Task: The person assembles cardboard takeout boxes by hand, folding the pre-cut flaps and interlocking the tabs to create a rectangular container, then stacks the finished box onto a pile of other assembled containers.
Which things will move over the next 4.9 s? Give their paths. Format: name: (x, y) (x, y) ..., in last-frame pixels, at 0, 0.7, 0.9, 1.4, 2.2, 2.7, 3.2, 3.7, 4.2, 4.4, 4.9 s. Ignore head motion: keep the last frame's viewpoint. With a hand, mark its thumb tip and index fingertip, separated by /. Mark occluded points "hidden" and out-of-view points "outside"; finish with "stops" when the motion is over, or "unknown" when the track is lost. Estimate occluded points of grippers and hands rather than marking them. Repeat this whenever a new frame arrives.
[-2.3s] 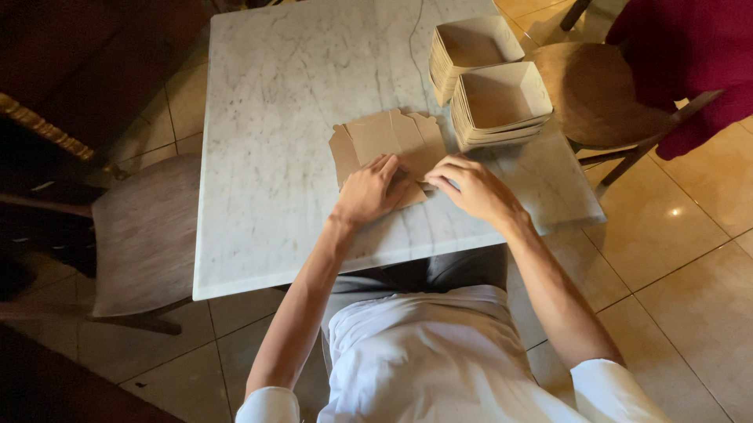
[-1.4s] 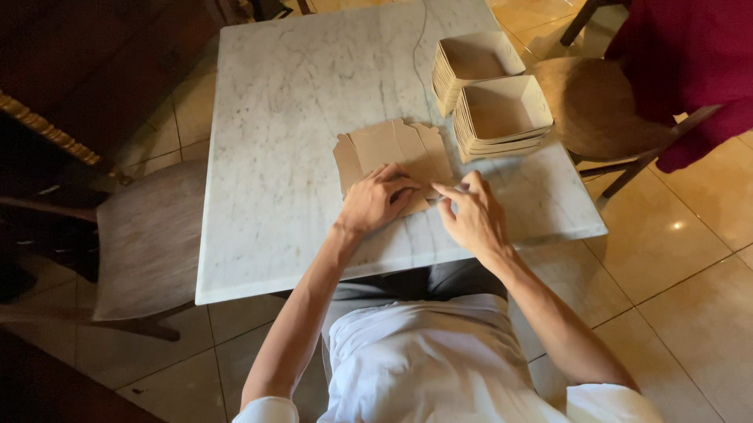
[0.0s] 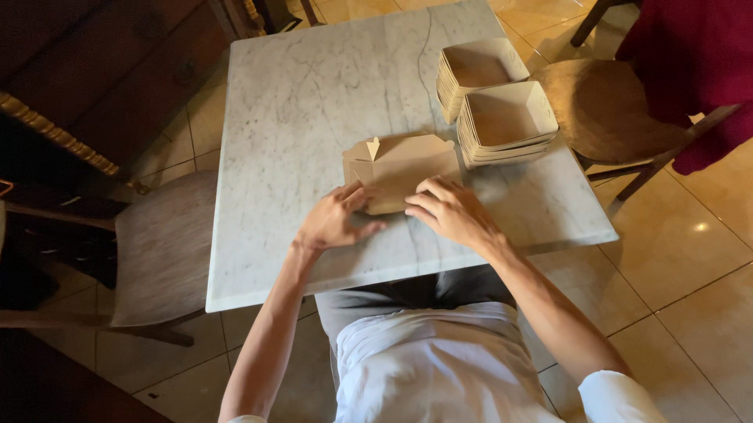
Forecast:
left hand: (384, 228)/(372, 208) (375, 198)/(373, 191) (373, 199)/(374, 190) (374, 196)/(378, 185) (389, 206)/(390, 203) (370, 198)/(366, 200) (365, 195)/(371, 196) (377, 203)/(382, 199) (377, 202)/(385, 197) (376, 204)/(385, 197) (380, 227)/(374, 194)
right hand: (412, 210)/(413, 203) (385, 189)/(386, 169) (364, 217)/(380, 183) (439, 210)/(439, 182) (398, 213)/(399, 213) (412, 218)/(410, 203) (407, 179)/(411, 173) (378, 212)/(391, 188) (410, 205)/(417, 186) (404, 191)/(413, 162) (403, 223)/(412, 211)

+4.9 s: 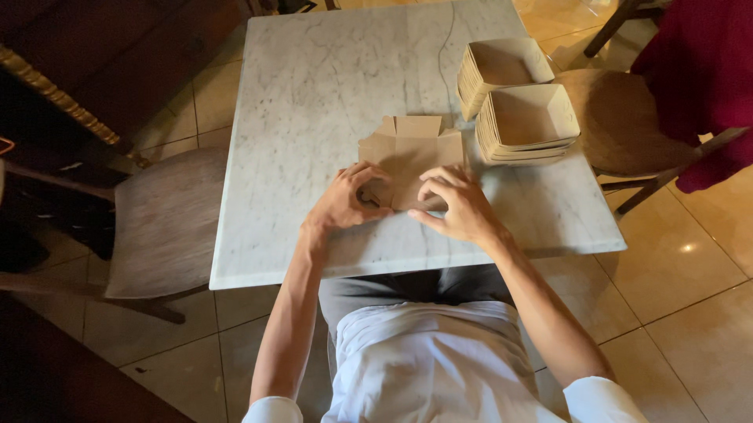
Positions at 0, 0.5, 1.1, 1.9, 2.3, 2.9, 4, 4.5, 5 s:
brown cardboard takeout box blank: (411, 162) (413, 163) (412, 158) (410, 160) (409, 156) (409, 153) (415, 153) (420, 139) (429, 127)
left hand: (392, 216)/(389, 182) (386, 184)/(385, 184) (383, 190)/(379, 176) (389, 196)/(387, 189) (430, 196)/(429, 183) (434, 199)/(428, 192) (421, 191)/(419, 179) (420, 136)/(419, 143) (428, 127)/(414, 104)
right hand: (416, 214)/(426, 202) (418, 216)/(420, 204) (406, 210)/(396, 199) (449, 213)/(444, 179) (446, 206)/(447, 201) (450, 180)/(445, 172) (454, 191)/(456, 186) (452, 145)/(455, 142) (450, 126)/(461, 125)

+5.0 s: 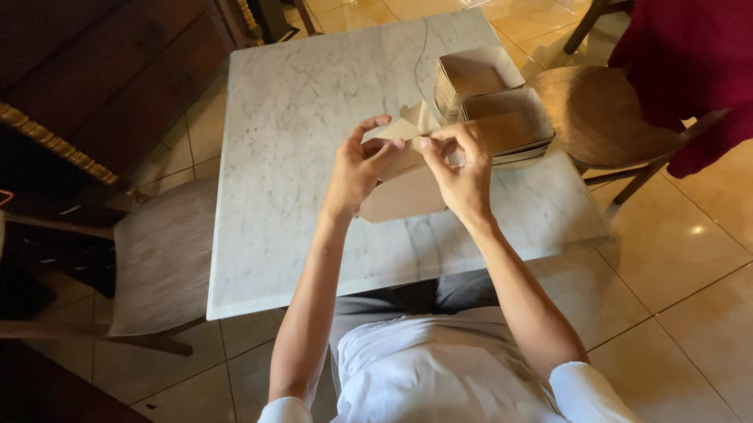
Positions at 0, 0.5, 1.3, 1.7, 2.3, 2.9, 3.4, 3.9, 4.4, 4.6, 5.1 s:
brown cardboard takeout box blank: (404, 143) (412, 158) (416, 159) (417, 165) (421, 162) (415, 161) (419, 162) (426, 156) (422, 157) (422, 160) (418, 166)
left hand: (402, 144)/(388, 122) (411, 145)/(394, 125) (409, 143)/(390, 130) (421, 148)/(407, 138) (416, 157)/(422, 147) (413, 172)/(410, 166) (401, 163)/(398, 155) (389, 149)/(398, 154) (418, 158)/(404, 137) (420, 155)/(409, 130) (418, 175)/(414, 139)
right hand: (424, 141)/(434, 139) (423, 148)/(426, 138) (426, 156)/(422, 148) (426, 150)/(427, 148) (445, 148)/(431, 144) (419, 166)/(430, 165) (437, 164)/(437, 167) (432, 145)/(441, 142) (432, 144)/(423, 139) (429, 146)/(429, 147) (429, 151)/(431, 166)

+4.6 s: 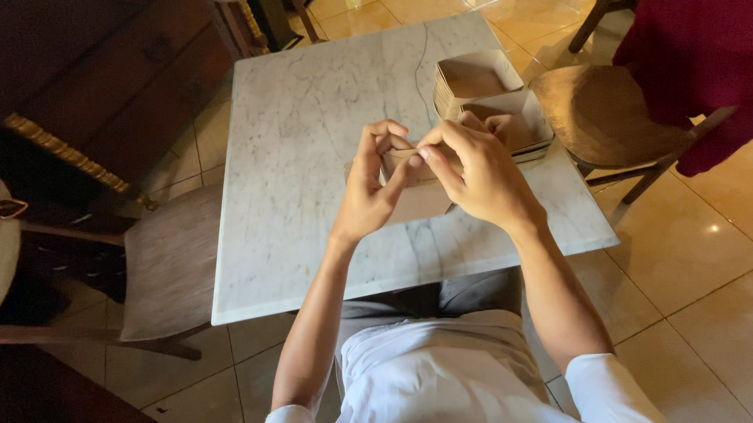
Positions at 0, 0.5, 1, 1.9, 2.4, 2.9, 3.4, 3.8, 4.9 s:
left hand: (416, 161)/(404, 137) (414, 180)/(409, 146) (408, 164)/(398, 148) (415, 148)/(418, 160) (412, 148)/(415, 167) (417, 156)/(421, 171) (411, 159)/(412, 173) (407, 157)/(411, 170) (397, 183)/(402, 155)
right hand: (425, 152)/(425, 153) (424, 157)/(428, 171) (422, 161)/(418, 161) (437, 149)/(450, 165) (425, 165)/(426, 170) (429, 177)/(429, 174) (439, 159)/(438, 171) (447, 155)/(442, 169) (433, 183)/(440, 176)

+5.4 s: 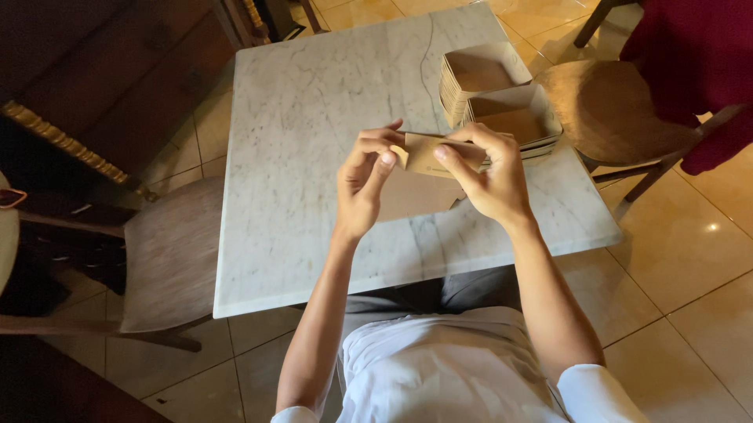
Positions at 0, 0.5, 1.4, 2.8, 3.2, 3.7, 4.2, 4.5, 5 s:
brown cardboard takeout box blank: (432, 156) (422, 166) (417, 167) (392, 148) (411, 154) (519, 93) (511, 112) stops
left hand: (392, 152)/(397, 159) (415, 158)/(397, 133) (415, 166)/(401, 138) (344, 170)/(352, 145) (401, 173)/(378, 151) (406, 193)/(396, 167) (396, 201)/(387, 178) stops
right hand: (442, 149)/(440, 152) (426, 149)/(426, 158) (422, 151)/(420, 164) (426, 195)/(425, 191) (415, 217)/(423, 117) (538, 133)/(505, 51) (537, 133)/(495, 80) (528, 140)/(495, 84) (471, 111)/(508, 75)

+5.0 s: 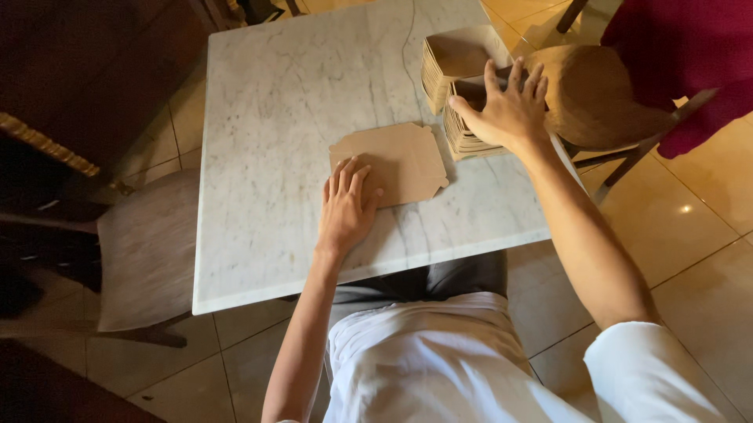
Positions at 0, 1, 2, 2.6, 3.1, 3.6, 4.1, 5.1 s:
left hand: (378, 191)/(368, 169) (373, 216)/(375, 194) (361, 191)/(365, 178) (364, 192)/(366, 177) (363, 192)/(366, 176) (368, 200)/(368, 188) (341, 184)/(346, 189) (376, 200)/(359, 179)
right hand: (452, 96)/(490, 59) (409, 212)/(405, 194) (402, 165)/(400, 159) (366, 208)/(380, 175) (415, 198)/(418, 170) (393, 199)/(391, 197) (392, 214)/(390, 198) (382, 174)/(388, 168)

